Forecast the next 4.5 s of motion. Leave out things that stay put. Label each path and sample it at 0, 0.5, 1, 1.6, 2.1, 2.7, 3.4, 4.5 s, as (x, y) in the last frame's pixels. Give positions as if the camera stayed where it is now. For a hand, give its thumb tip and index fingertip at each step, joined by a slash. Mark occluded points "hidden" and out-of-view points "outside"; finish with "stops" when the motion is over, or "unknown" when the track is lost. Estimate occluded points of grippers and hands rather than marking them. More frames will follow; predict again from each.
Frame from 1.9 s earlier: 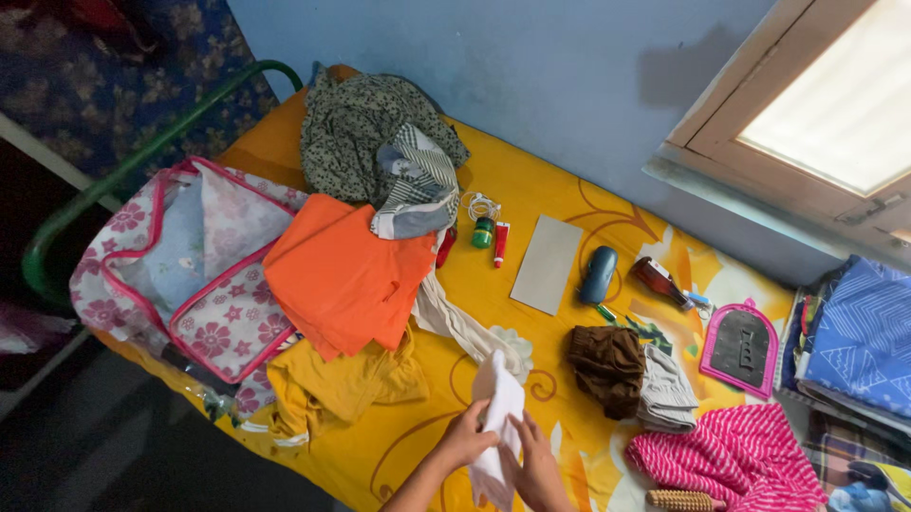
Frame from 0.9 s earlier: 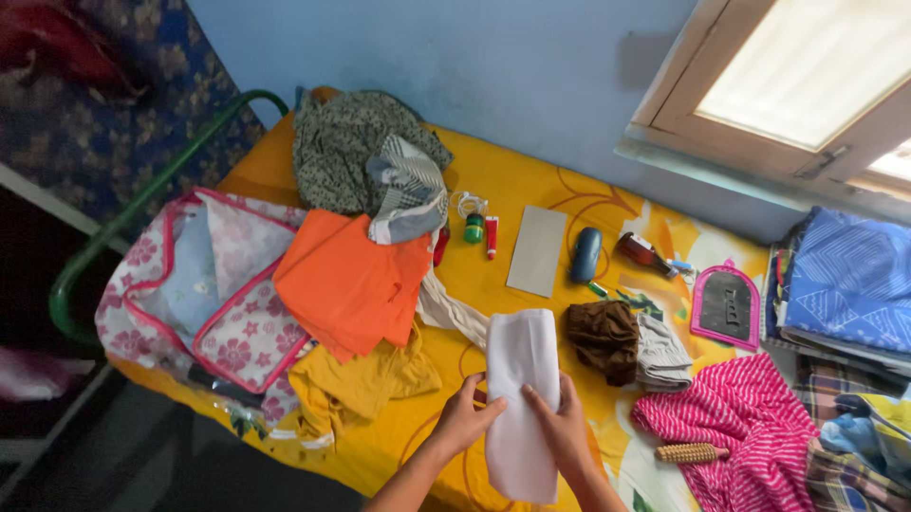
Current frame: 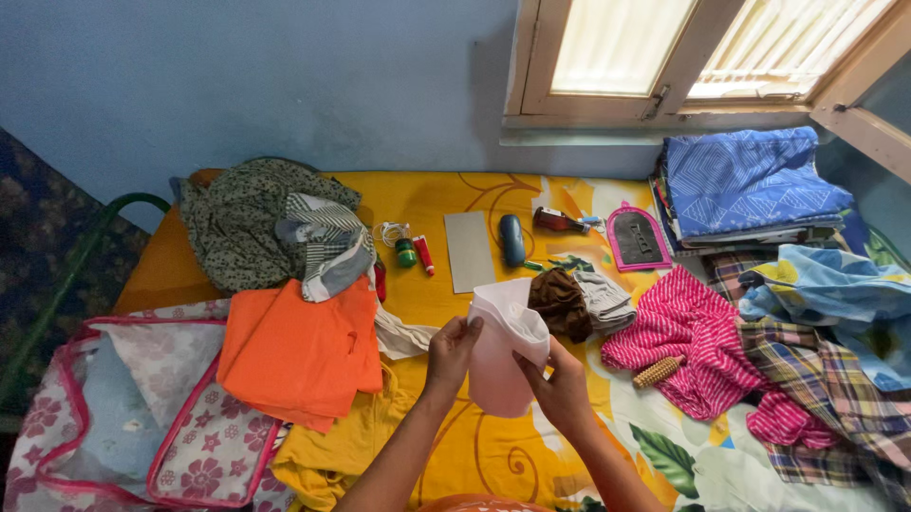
white cloth: (505, 348) (469, 333) (510, 366) (470, 243) (480, 379) (477, 367) (474, 371) (469, 350)
left hand: (479, 322)/(485, 326) (509, 343)/(507, 338) (481, 360)/(494, 354) (418, 254)/(415, 241) (457, 457)/(453, 442) (457, 428)/(443, 424) (449, 418)/(437, 424) (438, 355)/(422, 354)
right hand: (518, 356)/(521, 338) (509, 333)/(506, 332) (549, 298)/(532, 294) (537, 239)/(530, 234) (548, 418)/(546, 416) (518, 378)/(520, 351) (524, 397)/(515, 391) (507, 345)/(513, 334)

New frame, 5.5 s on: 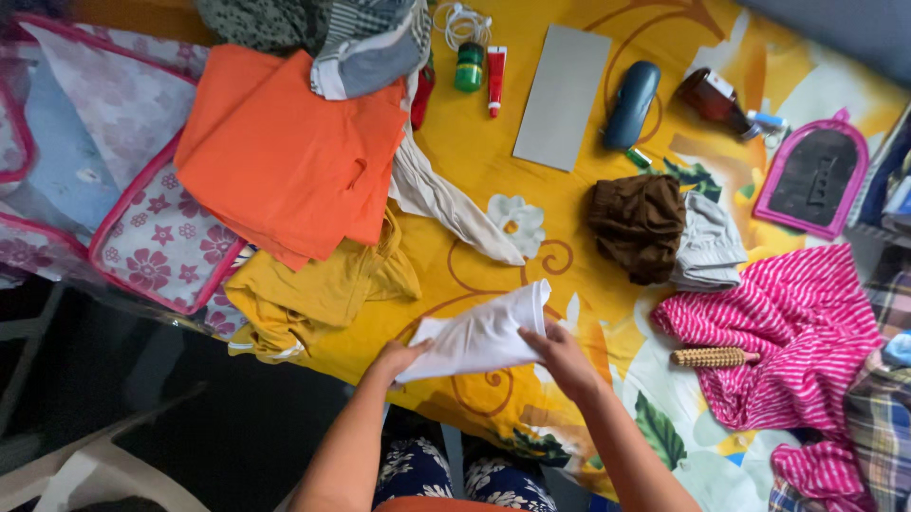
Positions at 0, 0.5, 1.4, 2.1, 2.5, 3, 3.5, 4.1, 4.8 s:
white cloth: (480, 336) (472, 450) outside outside outside outside outside outside outside
left hand: (431, 344)/(415, 356) (418, 414)/(480, 417) outside outside outside outside outside outside outside
right hand: (522, 332)/(515, 328) outside/(488, 465) outside outside outside outside outside outside outside

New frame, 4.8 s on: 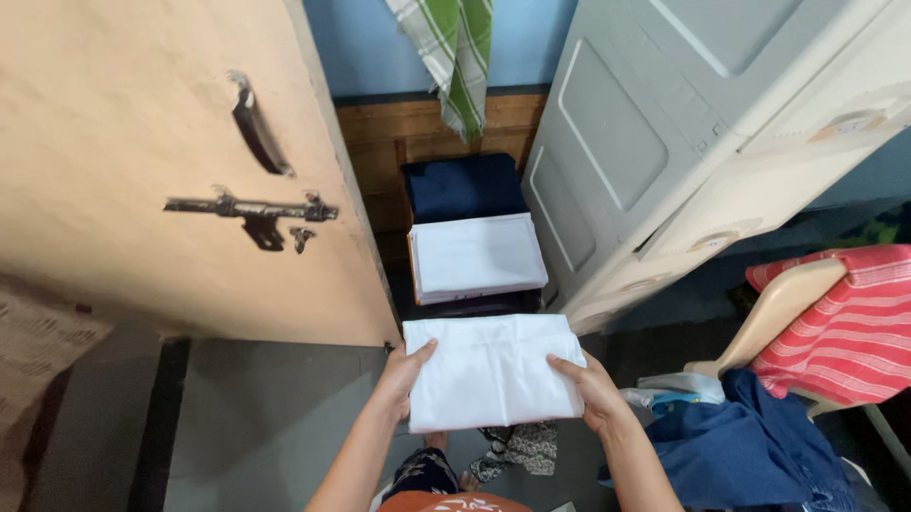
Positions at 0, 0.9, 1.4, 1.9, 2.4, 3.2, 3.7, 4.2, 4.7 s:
white cloth: (492, 371) (466, 279) (440, 205) (462, 211) (463, 206) (463, 208) (468, 218) (468, 208) (468, 208)
left hand: (434, 342)/(434, 337) (430, 300)/(426, 295) (440, 286)/(434, 252) (464, 321)/(467, 285) (450, 335)/(462, 282) (455, 337)/(456, 276) (447, 350)/(456, 280) (453, 343)/(451, 280) (457, 319)/(475, 281)
right hand: (550, 358)/(548, 347) (531, 304)/(541, 293) (502, 274)/(506, 249) (468, 306)/(486, 276) (475, 311)/(500, 285) (448, 317)/(458, 275) (468, 311)/(511, 269) (513, 318)/(558, 299) (529, 367)/(575, 357)

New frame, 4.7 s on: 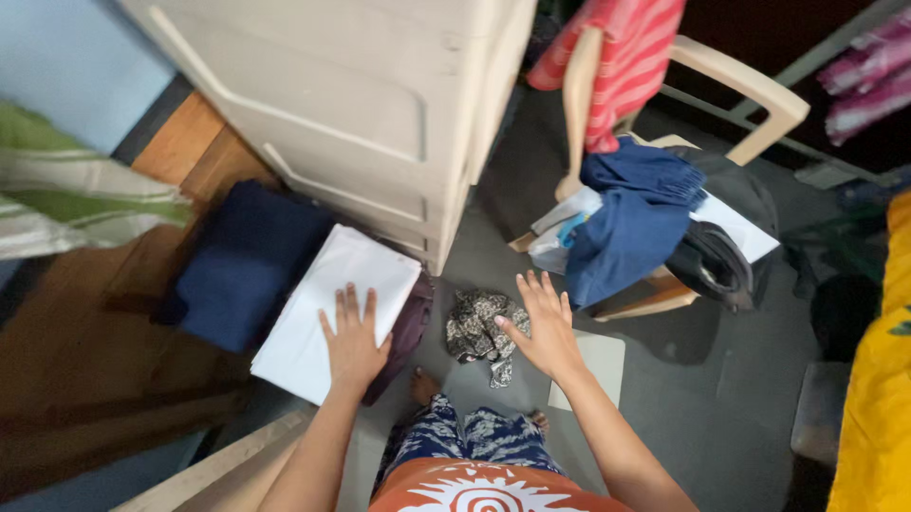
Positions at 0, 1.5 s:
left hand: (388, 337)/(367, 289) outside/(894, 498)
right hand: (498, 323)/(521, 276) outside

